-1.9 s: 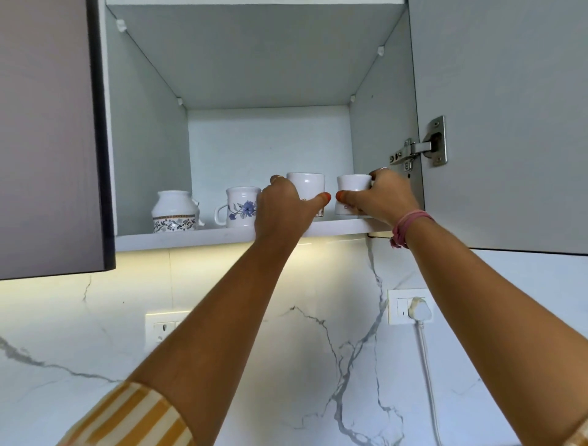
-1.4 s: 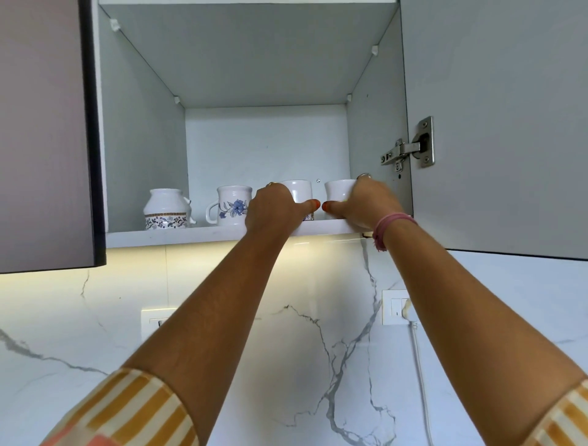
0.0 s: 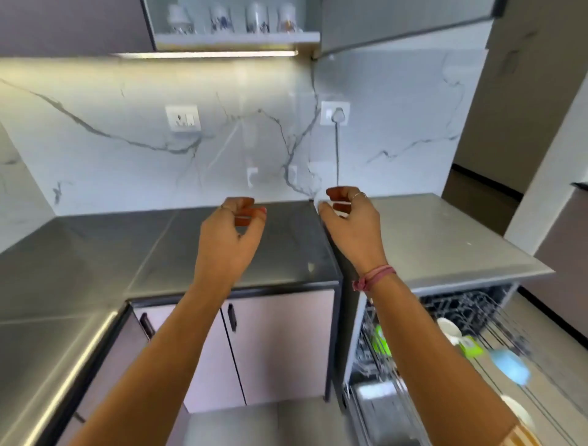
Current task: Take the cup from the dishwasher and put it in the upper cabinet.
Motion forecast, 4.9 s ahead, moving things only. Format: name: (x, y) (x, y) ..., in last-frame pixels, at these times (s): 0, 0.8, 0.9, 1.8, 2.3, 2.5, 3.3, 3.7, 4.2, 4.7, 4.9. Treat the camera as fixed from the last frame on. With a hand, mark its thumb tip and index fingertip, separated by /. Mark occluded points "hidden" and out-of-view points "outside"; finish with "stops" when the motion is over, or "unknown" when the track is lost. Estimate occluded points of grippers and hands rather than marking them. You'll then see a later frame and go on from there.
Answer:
cream mug with black pattern: (448, 331) (448, 331) (448, 331) (447, 331) (462, 330) (465, 342) (450, 341) (398, 316) (295, 234) (205, 51) outside
cream mug with red flowers: (516, 411) (516, 411) (516, 411) (516, 411) (513, 405) (508, 416) (500, 361) (464, 321) (377, 224) (284, 62) outside
left hand: (261, 213)/(256, 205) (415, 318)/(406, 315) (429, 321)/(419, 318) (463, 346)/(432, 322) (479, 344)/(451, 322) (483, 356)/(453, 333) (475, 350)/(434, 324) (420, 321)/(387, 293) (304, 217)/(288, 209) (214, 33)/(203, 36) outside
right hand: (327, 206)/(332, 195) (471, 324)/(470, 316) (479, 325)/(477, 317) (489, 378)/(484, 368) (510, 406)/(499, 388) outside/(500, 401) (501, 375)/(499, 351) (453, 324)/(450, 302) (356, 215)/(365, 194) (272, 53)/(284, 49) outside

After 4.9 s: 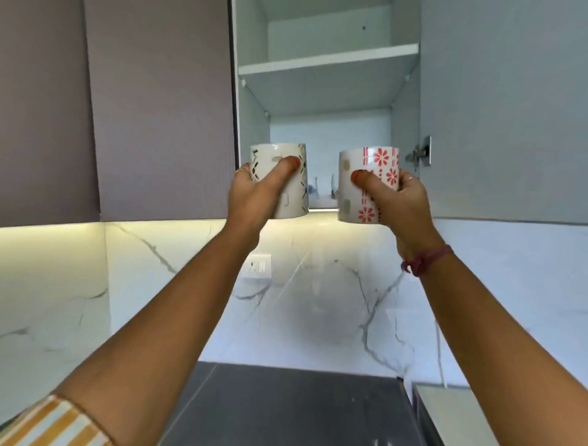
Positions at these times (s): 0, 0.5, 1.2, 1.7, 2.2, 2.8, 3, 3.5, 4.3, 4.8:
cream mug with black pattern: (279, 180) (258, 98) (271, 14) (279, 29) (285, 34) (287, 42) stops
cream mug with red flowers: (368, 185) (325, 102) (316, 14) (322, 28) (321, 30) (314, 38) (320, 41) stops
left hand: (293, 159)/(278, 164) (257, 75)/(253, 88) outside/(259, 3) (283, 10)/(266, 23) (293, 25)/(268, 32) (290, 45)/(272, 32) (287, 45)/(279, 37) (292, 122)/(285, 102) (230, 243)/(226, 227) (315, 337)/(296, 303)
right hand: (358, 175)/(371, 172) (310, 87)/(326, 88) (301, 0)/(321, 0) (308, 17)/(325, 24) (309, 26)/(343, 17) (317, 40)/(324, 28) (319, 42)/(328, 36) (308, 123)/(315, 110) (307, 255)/(313, 237) (494, 376)/(519, 343)

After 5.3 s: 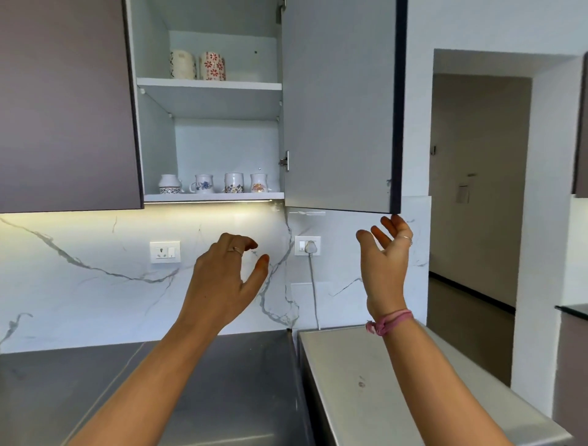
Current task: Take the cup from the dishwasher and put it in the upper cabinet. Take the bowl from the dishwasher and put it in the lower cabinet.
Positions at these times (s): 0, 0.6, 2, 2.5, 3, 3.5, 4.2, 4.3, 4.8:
grey-brown cabinet door with paper drawing: (343, 103) (286, 88) (200, 118) (195, 137) (183, 141) (183, 141) hidden hidden hidden
left hand: (267, 256)/(257, 242) (298, 247)/(279, 196) (160, 227)/(147, 213) (169, 225)/(153, 210) (163, 223)/(151, 208) (135, 271)/(131, 255) outside outside outside
right hand: (363, 229)/(390, 210) (311, 236)/(300, 208) (186, 247)/(187, 218) (184, 234)/(189, 216) (186, 228)/(189, 207) (180, 275)/(188, 254) outside outside outside

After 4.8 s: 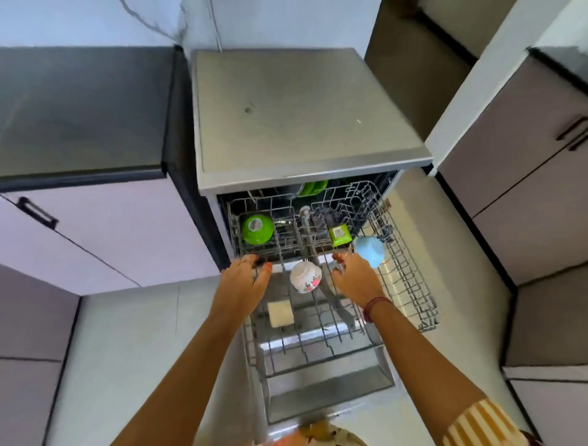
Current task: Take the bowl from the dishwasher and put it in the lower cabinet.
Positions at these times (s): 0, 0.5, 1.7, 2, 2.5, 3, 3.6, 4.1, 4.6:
white bowl with floral print: (306, 277) (308, 272) (264, 275) (269, 284) (270, 271) (303, 282) (318, 285) (315, 270) (307, 292)
round green bowl: (257, 229) (257, 229) (257, 230) (252, 234) (290, 261) (303, 283) (318, 287) (318, 274) (308, 294)
light blue bowl: (369, 251) (369, 251) (369, 251) (369, 251) (369, 251) (369, 251) (370, 240) (334, 264) hidden
left hand: (270, 264)/(261, 263) (292, 271)/(283, 270) (250, 264)/(260, 265) (259, 277)/(259, 276) (270, 275)/(271, 270) (301, 282)/(293, 273) (311, 280)/(305, 272) (305, 271)/(295, 255) (300, 289)/(294, 280)
right hand: (334, 271)/(335, 264) (317, 286)/(318, 269) (261, 241)/(265, 225) (257, 248)/(248, 220) (291, 243)/(278, 253) (342, 242)/(348, 242) (358, 250)/(367, 231) (340, 257)/(326, 250) (341, 241)/(329, 223)

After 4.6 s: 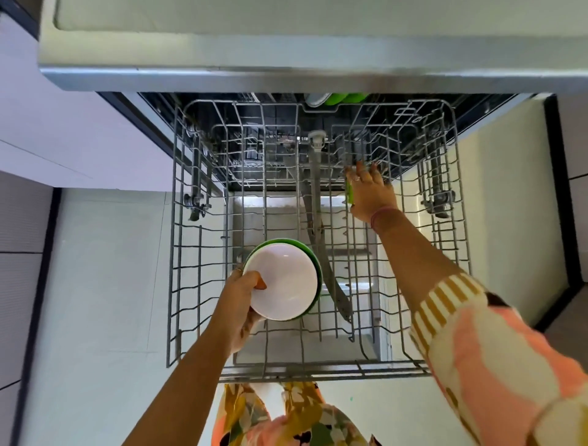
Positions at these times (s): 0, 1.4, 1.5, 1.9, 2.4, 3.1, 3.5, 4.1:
white bowl with floral print: (280, 280) (167, 252) (161, 259) (129, 301) (207, 296) (162, 298) (152, 324) (72, 445)
round green bowl: (286, 277) (172, 261) (166, 268) (130, 309) (204, 302) (162, 304) (151, 331) outside
light blue bowl: hidden (173, 276) (168, 284) (130, 328) (206, 316) (162, 318) (151, 346) outside
square green dish: (352, 189) (168, 251) (163, 257) (133, 300) (209, 294) (163, 296) (153, 322) outside
square cream dish: hidden (229, 295) (227, 304) (144, 359) (190, 335) (216, 322) (240, 327) outside
left hand: (264, 284)/(263, 261) (161, 273)/(171, 247) (156, 277)/(164, 252) (100, 299)/(141, 280) (187, 310)/(193, 285) (152, 319)/(157, 290) (139, 340)/(152, 307) outside/(105, 377)
right hand: (362, 199)/(351, 166) (240, 311)/(230, 276) (234, 311)/(231, 275) (177, 340)/(195, 304) (257, 304)/(256, 295) (235, 313)/(236, 294) (269, 316)/(273, 300) (35, 445)/(40, 414)

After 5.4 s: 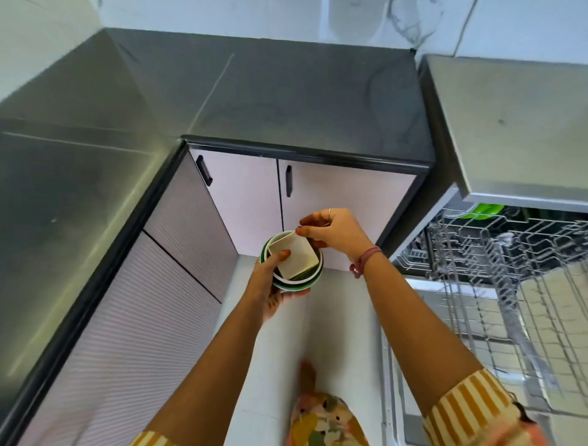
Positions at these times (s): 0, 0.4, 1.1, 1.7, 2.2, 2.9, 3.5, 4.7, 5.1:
white bowl with floral print: (293, 259) (251, 223) (223, 247) (247, 292) (279, 290) (291, 260) (289, 226) (297, 256) (301, 253)
round green bowl: (291, 265) (249, 226) (221, 251) (244, 297) (276, 294) (288, 263) (288, 230) (296, 258) (300, 255)
light blue bowl: (293, 273) (250, 233) (220, 258) (242, 305) (274, 302) (286, 271) (287, 234) (296, 262) (300, 260)
square green dish: (299, 275) (271, 270) (228, 262) (249, 311) (281, 308) (286, 257) (289, 226) (298, 255) (301, 252)
square cream dish: (294, 255) (250, 220) (224, 244) (247, 289) (279, 286) (296, 253) (297, 199) (300, 185) (300, 185)
pale pink cabinet door with black handle: (340, 202) (340, 202) (337, 226) (379, 260) (402, 264) (408, 255) stops
left hand: (291, 254)/(287, 250) (247, 220)/(249, 219) (220, 243)/(225, 244) (245, 289)/(247, 287) (279, 287)/(280, 284) (281, 239)/(298, 256) (270, 205)/(290, 222) (293, 253)/(297, 255) (296, 249)/(299, 252)
right hand: (297, 226)/(300, 222) (289, 192)/(294, 187) (287, 230)/(293, 227) (376, 318)/(394, 302) (417, 331)/(445, 314) (286, 270)/(297, 259) (298, 208)/(298, 206) (302, 190)/(305, 182) (302, 189)/(307, 182)

